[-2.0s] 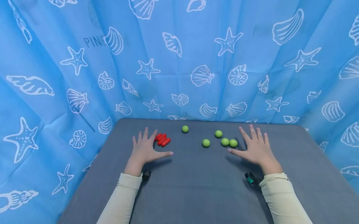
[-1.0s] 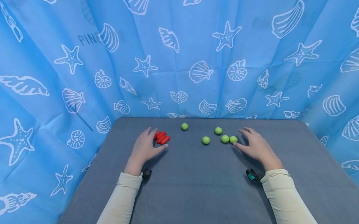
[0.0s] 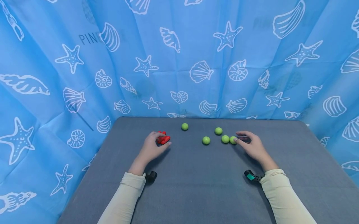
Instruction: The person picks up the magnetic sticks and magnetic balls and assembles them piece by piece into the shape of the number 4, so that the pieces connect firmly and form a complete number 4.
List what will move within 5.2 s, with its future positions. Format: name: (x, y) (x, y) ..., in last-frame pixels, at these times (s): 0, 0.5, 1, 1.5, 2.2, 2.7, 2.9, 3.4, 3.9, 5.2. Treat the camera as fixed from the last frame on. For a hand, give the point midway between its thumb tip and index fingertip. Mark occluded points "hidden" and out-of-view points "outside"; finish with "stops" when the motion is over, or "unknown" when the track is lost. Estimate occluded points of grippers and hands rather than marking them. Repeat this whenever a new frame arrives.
red magnetic stick: (165, 140) (166, 140) (168, 143) (168, 145) (169, 146) (181, 145) (185, 146) (187, 149) (190, 152) (191, 154)
green magnetic ball: (233, 140) (233, 140) (233, 140) (233, 141) (233, 141) (234, 137) (234, 136) (217, 140) (203, 150) (201, 153)
left hand: (171, 140) (171, 141) (170, 147) (171, 146) (172, 146) (182, 147) (186, 147) (187, 150) (190, 152) (191, 154)
right hand: (240, 136) (238, 136) (237, 138) (237, 139) (237, 140) (238, 136) (238, 135) (220, 138) (207, 148) (204, 152)

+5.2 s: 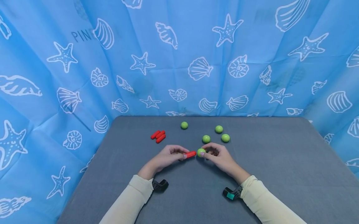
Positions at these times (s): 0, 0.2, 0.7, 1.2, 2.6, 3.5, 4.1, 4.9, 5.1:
red magnetic stick: (191, 154) (191, 155) (191, 156) (192, 158) (194, 170) (194, 168) (192, 165) stops
green magnetic ball: (201, 152) (201, 153) (201, 154) (200, 154) (198, 158) (196, 156) (193, 154) stops
left hand: (191, 154) (192, 154) (192, 155) (193, 157) (197, 161) (198, 158) (195, 155) stops
right hand: (204, 152) (204, 152) (204, 153) (204, 153) (203, 157) (209, 149) (230, 134) (226, 138) (226, 138)

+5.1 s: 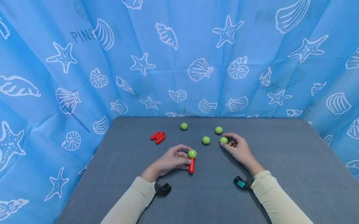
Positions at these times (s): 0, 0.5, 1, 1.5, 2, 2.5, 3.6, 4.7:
green magnetic ball: (224, 141) (222, 142) (214, 145) (201, 155) (198, 161) (195, 168) (193, 172) (192, 174)
right hand: (226, 140) (224, 140) (217, 144) (204, 154) (201, 161) (198, 167) stops

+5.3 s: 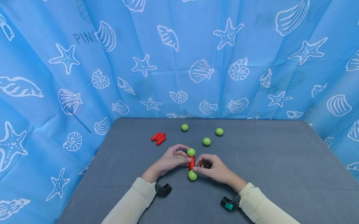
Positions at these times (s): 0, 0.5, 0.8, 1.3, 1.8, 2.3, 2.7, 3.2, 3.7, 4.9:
left hand: (193, 155) (194, 156) (195, 157) (195, 158) (194, 155) (174, 138) (163, 138) (163, 141) stops
right hand: (199, 168) (201, 161) (202, 156) stops

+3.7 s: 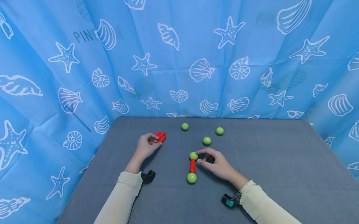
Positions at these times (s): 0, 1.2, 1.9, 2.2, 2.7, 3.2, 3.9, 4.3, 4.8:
red magnetic stick: (162, 139) (163, 141) (170, 138) (175, 138) (180, 143) (188, 148) (201, 168) (203, 176) (203, 178)
left hand: (163, 141) (164, 142) (171, 139) (175, 140) (180, 143) (188, 149) (199, 169) (203, 176) (203, 178)

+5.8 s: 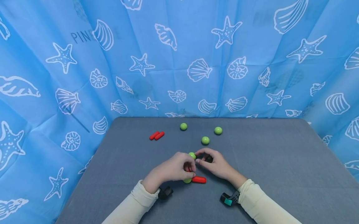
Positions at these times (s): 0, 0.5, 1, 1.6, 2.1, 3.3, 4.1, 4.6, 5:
green magnetic ball: (205, 141) (205, 141) (205, 141) (205, 141) (204, 140) (203, 151) (204, 152) (203, 153) (205, 157)
left hand: (198, 174) (193, 166) (193, 166) (192, 166) (192, 166) (193, 166) (193, 167) stops
right hand: (200, 157) (199, 158) (200, 158) (205, 149) (208, 144) (205, 150) (206, 152) (206, 152) (207, 158)

